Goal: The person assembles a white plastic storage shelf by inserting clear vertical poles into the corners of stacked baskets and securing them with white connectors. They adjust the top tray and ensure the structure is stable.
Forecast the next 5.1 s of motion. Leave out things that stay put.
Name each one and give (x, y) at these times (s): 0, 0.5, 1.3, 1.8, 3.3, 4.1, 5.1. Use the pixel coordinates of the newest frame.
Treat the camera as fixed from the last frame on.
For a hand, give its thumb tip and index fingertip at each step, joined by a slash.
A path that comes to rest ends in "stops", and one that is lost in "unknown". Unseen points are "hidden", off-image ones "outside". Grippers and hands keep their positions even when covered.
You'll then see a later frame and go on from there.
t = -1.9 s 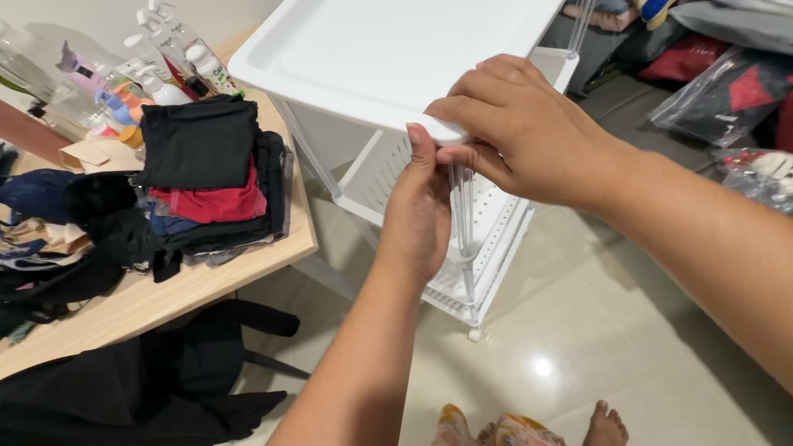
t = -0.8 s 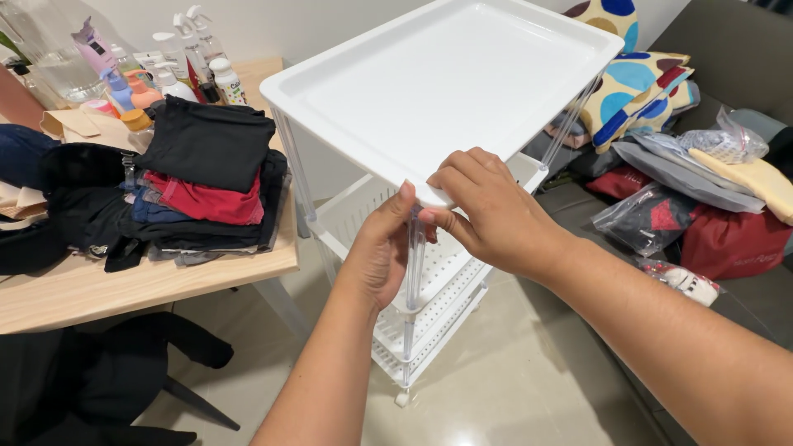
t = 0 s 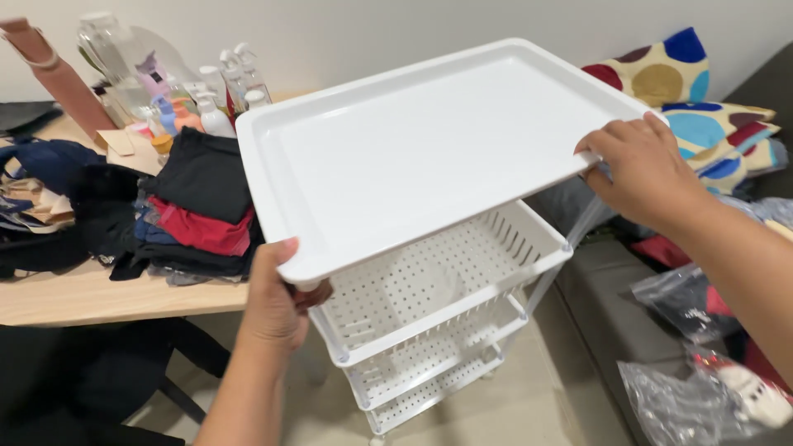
white plastic tray: (440, 149) (480, 93) (499, 113) (466, 129) (387, 165) (383, 160) (376, 156)
white tiered basket cart with clear poles: (428, 291) (485, 235) (503, 254) (450, 279) (358, 314) (358, 316) (352, 313)
left hand: (290, 239)/(317, 248) (239, 180)/(235, 198) (614, 234)/(634, 233) (548, 262)/(555, 255) (374, 271)/(401, 286) (379, 271)/(405, 276) (376, 270)/(401, 276)
right hand: (590, 175)/(583, 149) (619, 184)/(630, 123) (620, 226)/(615, 185) (538, 259)/(523, 208) (346, 250)/(388, 246) (350, 248)/(390, 243) (346, 253)/(384, 244)

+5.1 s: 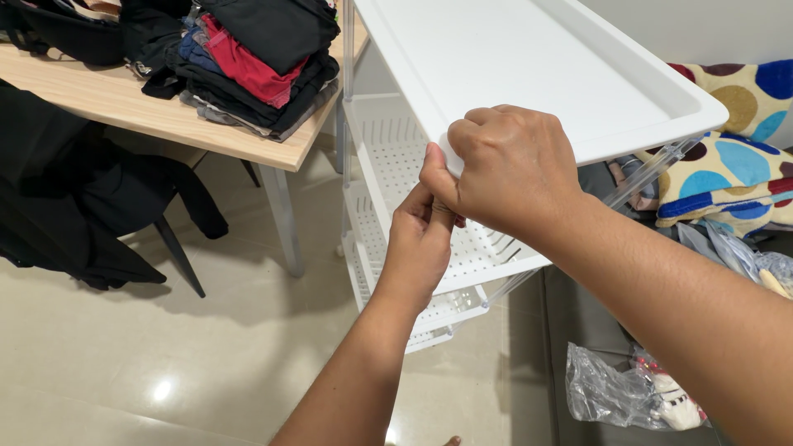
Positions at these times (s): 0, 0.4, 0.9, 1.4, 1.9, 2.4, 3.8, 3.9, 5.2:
white plastic tray: (520, 59) (516, 59) (519, 59) (524, 66) (533, 67) (549, 69) (581, 116) (584, 118) (599, 64)
white tiered basket cart with clear poles: (421, 211) (424, 209) (422, 211) (415, 208) (426, 214) (435, 223) (457, 262) (455, 269) (463, 216)
left hand: (454, 183)/(471, 201) (452, 182)/(468, 202) (454, 181)/(467, 203) (468, 198)/(447, 158) (472, 175)/(470, 203) (488, 184)/(483, 190) (650, 286)/(624, 240) (657, 287)/(627, 244) (595, 236)/(595, 224)
right hand: (437, 151)/(473, 160) (435, 149)/(471, 158) (436, 148)/(474, 164) (430, 151)/(474, 165) (429, 156)/(469, 166) (447, 153)/(484, 162) (580, 273)/(563, 270) (577, 275)/(563, 274) (585, 230)/(619, 197)

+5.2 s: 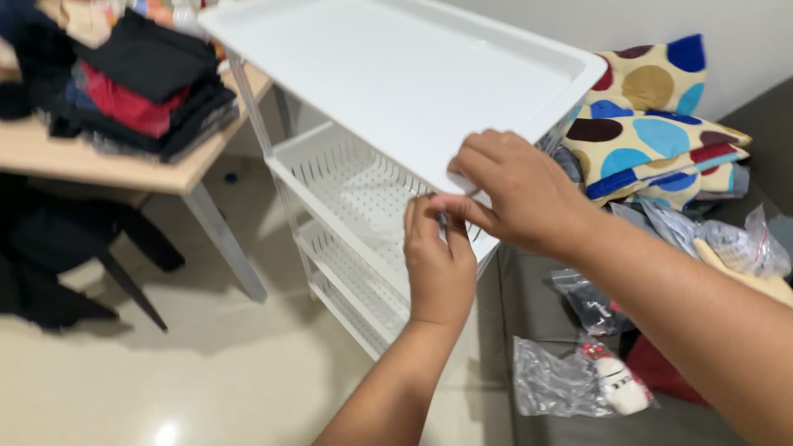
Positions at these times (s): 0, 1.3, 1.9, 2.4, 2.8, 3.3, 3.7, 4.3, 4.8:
white plastic tray: (415, 74) (438, 57) (448, 61) (543, 49) (740, 155) (741, 284) outside outside outside
white tiered basket cart with clear poles: (384, 217) (438, 275) stops
left hand: (456, 214)/(457, 203) (424, 185)/(420, 212) (392, 151)/(329, 83) (458, 162)/(385, 61) (684, 219)/(640, 93) outside/(778, 321) outside outside outside
right hand: (442, 210)/(465, 178) (462, 201)/(490, 148) (442, 263)/(469, 212) (626, 219)/(675, 120) outside outside outside outside outside

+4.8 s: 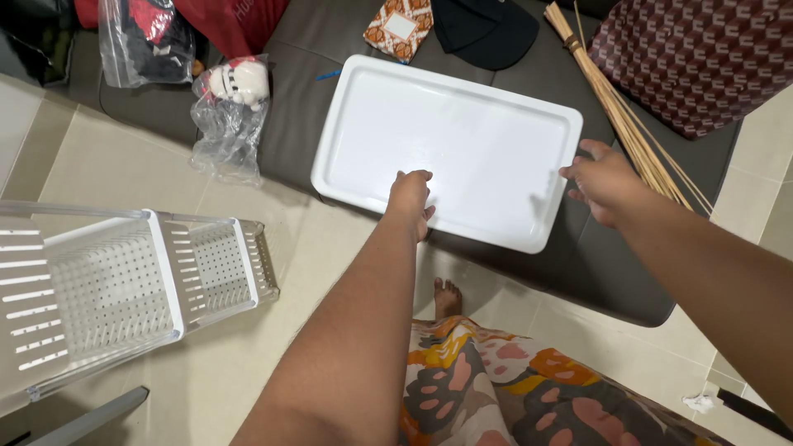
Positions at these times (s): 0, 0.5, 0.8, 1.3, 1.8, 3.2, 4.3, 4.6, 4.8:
white tiered basket cart with clear poles: (105, 291) (105, 291) (105, 291) outside outside outside outside outside outside
left hand: (428, 178)/(399, 175) (343, 170)/(319, 153) (136, 269)/(138, 234) outside outside outside outside outside outside
right hand: (564, 173)/(583, 145) (447, 151)/(457, 105) (237, 194)/(231, 141) outside outside outside outside outside outside

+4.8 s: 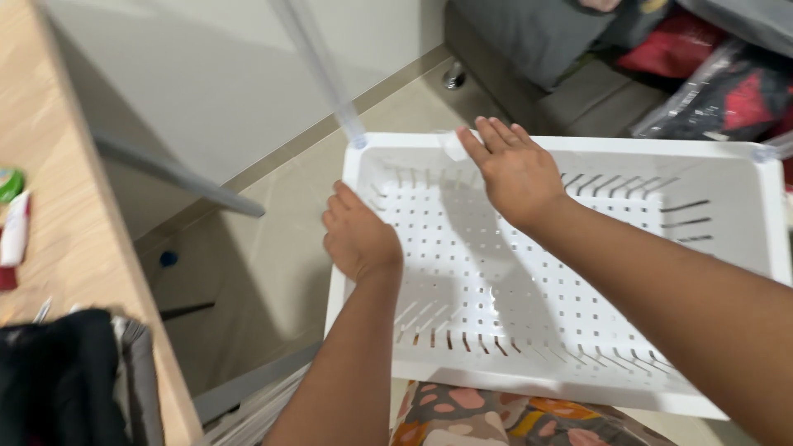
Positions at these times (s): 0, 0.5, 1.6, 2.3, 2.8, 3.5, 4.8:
white tiered basket cart with clear poles: (539, 266) (559, 264) (540, 267) (546, 264) (539, 260) (530, 259) (535, 252)
white cleaning wipe: (456, 145) (459, 134) (437, 138) (700, 144) (575, 154) (536, 169) (538, 158)
left hand: (367, 223)/(337, 186) (402, 217)/(362, 173) (381, 216)/(347, 183) (378, 219)/(351, 185) (379, 205)/(355, 175) stops
right hand: (497, 165)/(466, 127) (495, 156)/(473, 115) (462, 159)/(442, 122) (712, 165)/(710, 133) (559, 172)/(562, 175) (523, 176)/(524, 193) (524, 162)/(520, 175)

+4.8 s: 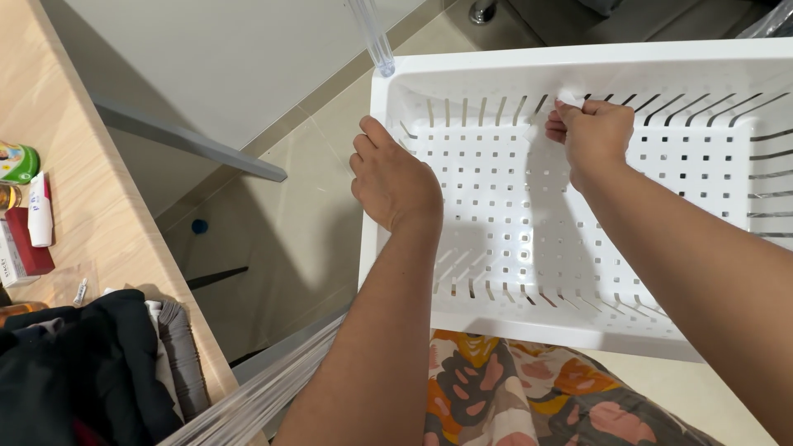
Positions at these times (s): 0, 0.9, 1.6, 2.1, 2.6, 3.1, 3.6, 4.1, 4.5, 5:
white cleaning wipe: (570, 99) (503, 89) (436, 66) (606, 123) (495, 162) (523, 134) (506, 144) (521, 126) (461, 207) (501, 114)
left hand: (402, 168)/(371, 131) (404, 165)/(373, 130) (403, 167)/(373, 131) (390, 130)/(366, 122) (389, 128)/(368, 108) (391, 133)/(368, 110) (388, 126)/(379, 124) (391, 127)/(384, 125) (393, 126)/(386, 115) (396, 126)/(385, 114)
right hand: (562, 102)/(557, 118) (496, 93)/(492, 116) (444, 69)/(452, 100) (604, 139)/(612, 130) (527, 201)/(488, 170) (533, 191)/(524, 139) (524, 201)/(496, 151) (526, 188)/(519, 131) (479, 241)/(445, 216) (503, 166)/(503, 119)

